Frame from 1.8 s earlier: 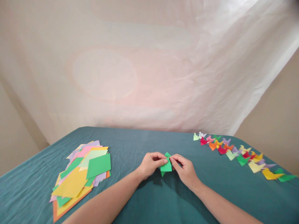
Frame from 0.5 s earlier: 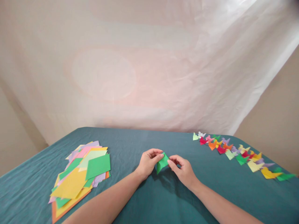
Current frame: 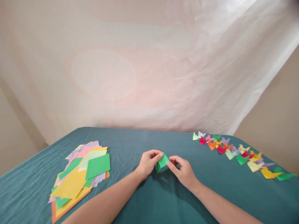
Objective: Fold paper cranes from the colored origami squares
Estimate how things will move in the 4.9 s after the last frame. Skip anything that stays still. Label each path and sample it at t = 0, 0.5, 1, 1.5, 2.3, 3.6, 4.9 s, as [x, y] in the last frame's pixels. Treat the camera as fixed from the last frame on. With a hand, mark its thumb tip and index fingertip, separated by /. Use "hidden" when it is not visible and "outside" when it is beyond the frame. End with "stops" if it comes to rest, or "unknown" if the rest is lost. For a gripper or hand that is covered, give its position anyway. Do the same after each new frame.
folded green origami paper: [162, 162] [163, 162] [163, 162] [164, 165] [166, 163] [168, 160] [170, 155]
left hand: [164, 154]/[164, 156] [164, 154]/[164, 158] [164, 154]/[164, 158] [166, 157]/[165, 161] [167, 160]/[165, 163] [164, 157]/[165, 158] [164, 157]/[167, 154]
right hand: [168, 163]/[168, 164] [169, 163]/[168, 165] [169, 162]/[167, 163] [171, 161]/[170, 166] [171, 161]/[170, 165] [172, 158]/[171, 162] [174, 155]/[172, 158]

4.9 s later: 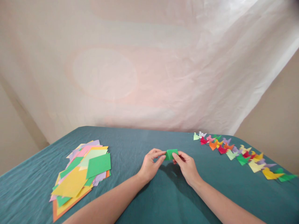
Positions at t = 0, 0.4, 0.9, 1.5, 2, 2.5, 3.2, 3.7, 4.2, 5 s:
left hand: [165, 156]/[168, 153] [165, 157]/[168, 154] [165, 158]/[169, 154] [164, 158]/[168, 155] [164, 158]/[168, 154] [165, 159]/[169, 155] [168, 161]/[171, 157] [167, 160]/[170, 158] [167, 160]/[169, 160] [167, 159]/[168, 161]
right hand: [174, 154]/[173, 158] [173, 156]/[172, 162] [171, 157]/[169, 158] [172, 156]/[169, 158] [172, 155]/[168, 156] [171, 157]/[167, 157] [171, 159]/[168, 157] [171, 161]/[165, 158] [170, 162]/[164, 161] [172, 160]/[167, 160]

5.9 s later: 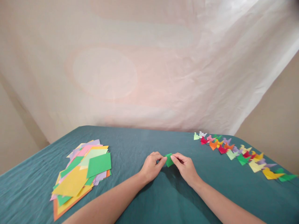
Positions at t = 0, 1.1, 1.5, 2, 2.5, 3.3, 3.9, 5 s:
folded green origami paper: [169, 160] [167, 166] stops
left hand: [166, 158]/[165, 165] [165, 161]/[167, 156] [164, 161]/[166, 160] [164, 162]/[168, 162] [163, 166]/[167, 161] stops
right hand: [172, 157]/[169, 159] [169, 162]/[169, 161] [169, 164]/[167, 164] [169, 164]/[166, 165] [172, 166]/[164, 165] [171, 170]/[164, 171] [180, 178]/[166, 177] [173, 166]/[165, 165]

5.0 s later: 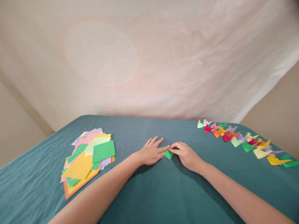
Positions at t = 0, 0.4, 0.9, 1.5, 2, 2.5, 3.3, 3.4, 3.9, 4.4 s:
right hand: [175, 152]/[167, 152] [178, 153]/[169, 155] [180, 154]/[171, 156] [177, 152]/[169, 154] [172, 154]/[167, 154] [174, 153]/[168, 155] [180, 163]/[166, 162] [180, 163]/[166, 161] [176, 156]/[167, 152] [173, 156]/[166, 153]

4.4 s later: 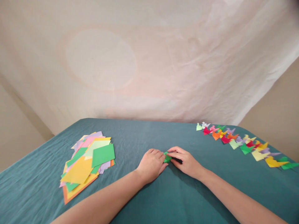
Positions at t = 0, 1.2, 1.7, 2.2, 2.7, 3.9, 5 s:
left hand: [169, 165]/[167, 158] [165, 163]/[164, 164] [165, 166]/[166, 165] [169, 172]/[169, 162] [172, 176]/[169, 162] stops
right hand: [173, 159]/[166, 156] [171, 157]/[170, 159] stops

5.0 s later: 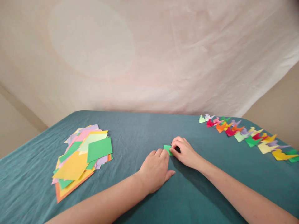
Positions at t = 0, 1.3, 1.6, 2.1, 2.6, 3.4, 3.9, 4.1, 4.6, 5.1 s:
left hand: [176, 173]/[170, 157] [175, 170]/[171, 154] [175, 169]/[171, 155] [176, 169]/[171, 155] [175, 168]/[170, 156] [176, 172]/[170, 155] [172, 170]/[166, 156] [169, 169]/[165, 156] [162, 160]/[168, 153] [162, 161]/[166, 154]
right hand: [172, 149]/[173, 151] [172, 149]/[173, 144] [173, 148]/[174, 144] [181, 147]/[172, 148] [173, 154]/[170, 155] [173, 154]/[172, 156] [174, 153]/[172, 155] [174, 154]/[172, 155] [174, 153]/[172, 155] [178, 154]/[172, 154]

